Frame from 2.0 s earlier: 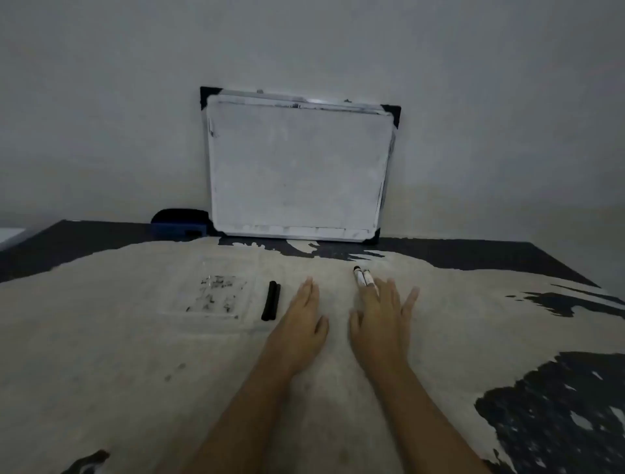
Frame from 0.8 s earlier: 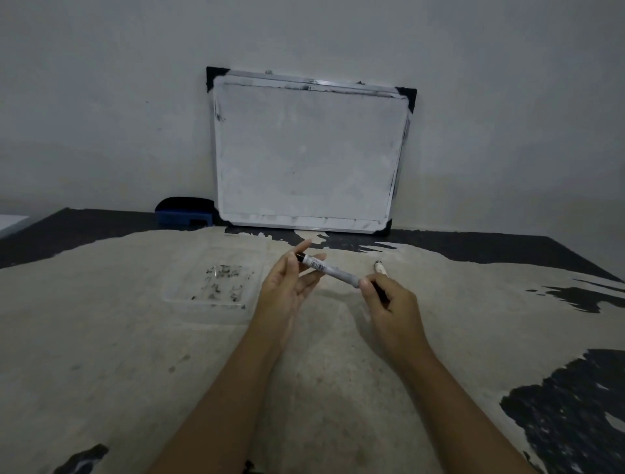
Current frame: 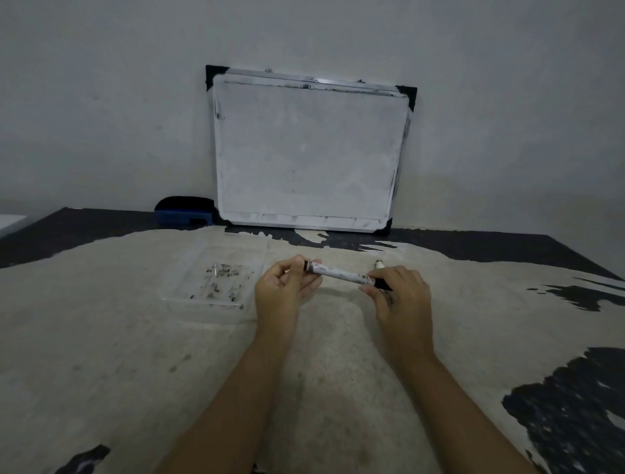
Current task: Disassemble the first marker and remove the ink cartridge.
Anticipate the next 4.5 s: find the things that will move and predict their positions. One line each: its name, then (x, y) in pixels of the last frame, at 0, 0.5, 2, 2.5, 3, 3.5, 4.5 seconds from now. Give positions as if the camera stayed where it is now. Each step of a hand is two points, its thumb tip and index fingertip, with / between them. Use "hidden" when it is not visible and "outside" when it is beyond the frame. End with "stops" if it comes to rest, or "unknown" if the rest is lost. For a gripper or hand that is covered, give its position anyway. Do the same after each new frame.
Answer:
grey-white marker with black cap: (348, 277) (372, 268) (387, 273) (395, 258) (394, 253) (388, 255) (362, 254)
black marker end plug: (306, 266) (334, 287) (378, 354) stops
left hand: (300, 257)/(311, 261) (330, 285)/(332, 276) (322, 266)/(338, 269) (334, 271)/(351, 282) (335, 278)/(353, 288) (332, 275)/(351, 286) (342, 281)/(352, 289)
right hand: (362, 285)/(367, 279) (380, 280)/(386, 276) (378, 281)/(375, 268) (380, 270)/(378, 259) (383, 269)/(377, 255) (375, 275)/(370, 261) (363, 266)/(390, 248)

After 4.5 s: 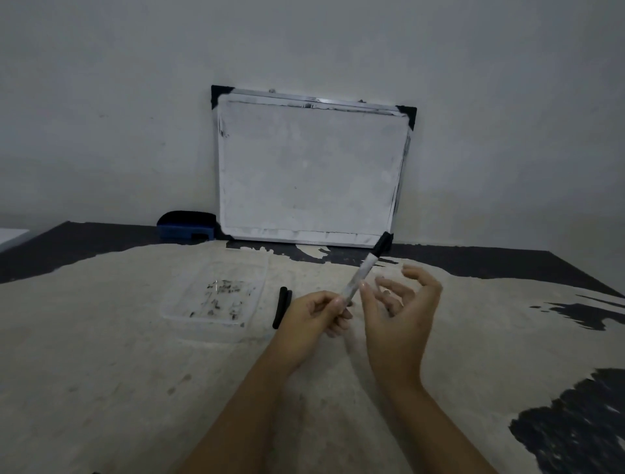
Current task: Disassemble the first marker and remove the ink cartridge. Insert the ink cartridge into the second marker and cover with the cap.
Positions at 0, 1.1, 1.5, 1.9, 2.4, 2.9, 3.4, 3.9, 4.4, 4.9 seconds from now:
grey-white marker with black cap: (364, 271) (387, 294) (379, 290) (384, 291) (361, 297) (365, 293) (358, 284) (301, 240) (239, 230) (246, 236)
black ink cartridge: hidden (331, 313) (327, 312) (326, 296) (235, 264) (250, 304) stops
left hand: (344, 299)/(354, 307) (351, 310)/(356, 297) (348, 305)/(351, 291) (329, 292)/(332, 279) (239, 262)/(233, 248) (269, 250)/(266, 238) (366, 293)/(366, 281) (295, 231)/(297, 220) (226, 218)/(231, 212) (235, 222)/(239, 216)
right hand: (365, 284)/(392, 266) (376, 290)/(370, 295) (366, 317)/(358, 291) (380, 301)/(385, 286) (361, 307)/(362, 291) (360, 302)/(365, 285) (365, 293)/(366, 270) (335, 293)/(348, 279) (284, 306)/(279, 302) (287, 313)/(291, 313)

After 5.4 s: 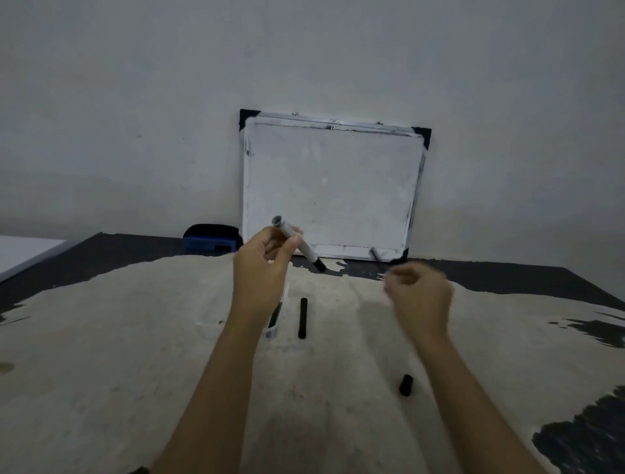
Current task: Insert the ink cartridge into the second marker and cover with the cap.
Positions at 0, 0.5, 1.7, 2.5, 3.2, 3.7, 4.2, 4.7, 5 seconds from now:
grey-white marker with black cap: (300, 244) (333, 235) (381, 285) (378, 282) (370, 284) (382, 277) (362, 301) (440, 316) (435, 321)
black marker end plug: (406, 385) (406, 385) (406, 385) (400, 263) (389, 272) (387, 260) (336, 256) (421, 286) (414, 294)
black ink cartridge: (381, 263) (381, 231) hidden hidden hidden hidden hidden hidden hidden
left hand: (297, 234)/(301, 228) (332, 235)/(337, 214) (375, 285)/(376, 276) (369, 285)/(372, 278) (367, 285)/(374, 280) (370, 272)/(378, 272) (351, 273)/(351, 277) (371, 330)/(359, 301) (370, 331)/(361, 306)
right hand: (390, 277)/(388, 272) (407, 238)/(401, 232) (410, 356)/(414, 349) (398, 258)/(397, 258) (388, 268)/(382, 263) (390, 250)/(380, 246) (350, 310)/(351, 315) (435, 308)/(448, 319) (425, 301)/(441, 321)

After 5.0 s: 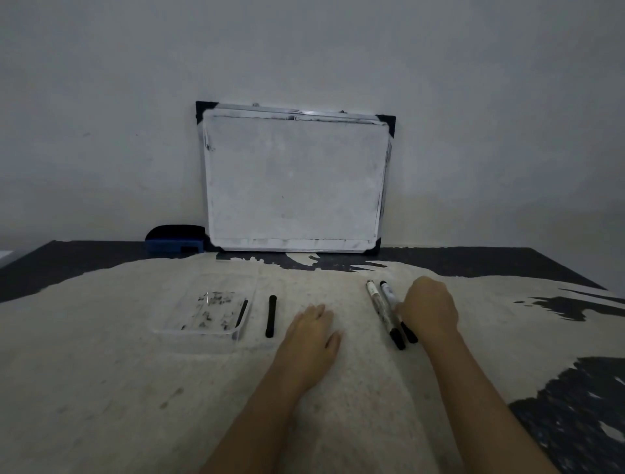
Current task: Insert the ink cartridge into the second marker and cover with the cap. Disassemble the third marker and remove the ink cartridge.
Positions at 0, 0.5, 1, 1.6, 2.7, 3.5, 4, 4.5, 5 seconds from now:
grey-white marker with black cap: (397, 310) (407, 333) stops
white marker with red label: (385, 315) (368, 298) (320, 284) (322, 284) (360, 262) (341, 260) (338, 259) (333, 272) (356, 271)
white marker end plug: (371, 284) (367, 285) (301, 250) (297, 260) (330, 328) stops
left hand: (339, 324)/(332, 300) (340, 323)/(333, 300) (283, 257)/(301, 243) (291, 249)/(296, 249) (308, 281)/(330, 285) (327, 294)/(336, 298) (314, 295)/(320, 297) (295, 288)/(302, 284) (305, 291)/(313, 290)
right hand: (394, 290)/(410, 308) (375, 301)/(387, 301) (337, 284)/(329, 296) (332, 290)/(324, 295) (368, 273)/(363, 266) (362, 267)/(351, 268) (353, 253)/(365, 248) (349, 264)/(358, 265) (374, 268)/(374, 273)

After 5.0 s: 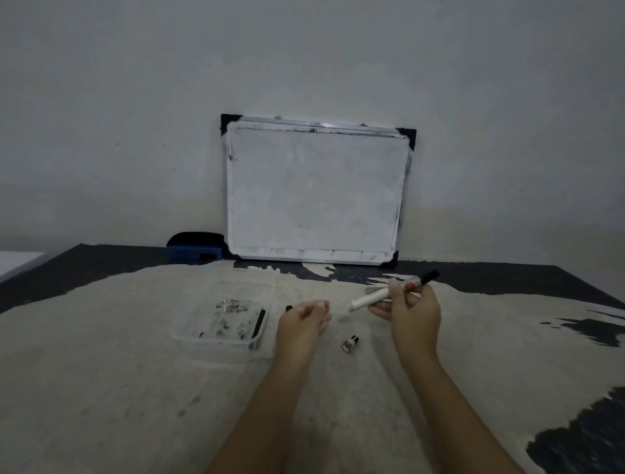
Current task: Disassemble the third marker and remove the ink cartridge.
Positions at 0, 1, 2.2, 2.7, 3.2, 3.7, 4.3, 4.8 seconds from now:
white marker with red label: (392, 291) (380, 297) (382, 279) (393, 285) (391, 287) stops
left hand: (323, 303)/(331, 302) (315, 302)/(326, 304) (322, 303)/(332, 303) (348, 312)/(349, 307) (344, 307)/(346, 310) stops
right hand: (393, 282)/(394, 287) (378, 285)/(381, 291) (375, 271)/(380, 278) (398, 271)/(397, 279) (396, 272)/(394, 281) (392, 273)/(391, 281) stops

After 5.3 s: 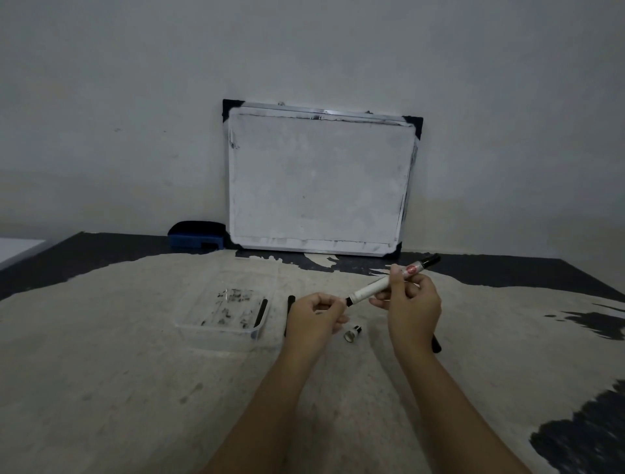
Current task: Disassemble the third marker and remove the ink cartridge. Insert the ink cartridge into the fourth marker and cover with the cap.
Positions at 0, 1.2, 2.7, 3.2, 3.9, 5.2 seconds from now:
white marker with red label: (394, 279) (420, 279) (345, 265) (263, 245) (269, 237) (320, 252)
black ink cartridge: (289, 312) (289, 312) (289, 312) (289, 312) (317, 294) (353, 246)
black ink cartridge: (348, 302) (363, 283) (234, 314) stops
left hand: (342, 297)/(345, 302) (348, 285)/(350, 280) (346, 266)/(334, 244) (268, 242)/(265, 231) (276, 233)/(276, 221) (321, 256)/(325, 229)
right hand: (396, 264)/(393, 274) (427, 266)/(415, 274) (350, 258)/(342, 259) (308, 308)/(300, 298) (335, 301)/(328, 296) (356, 243)/(350, 213)

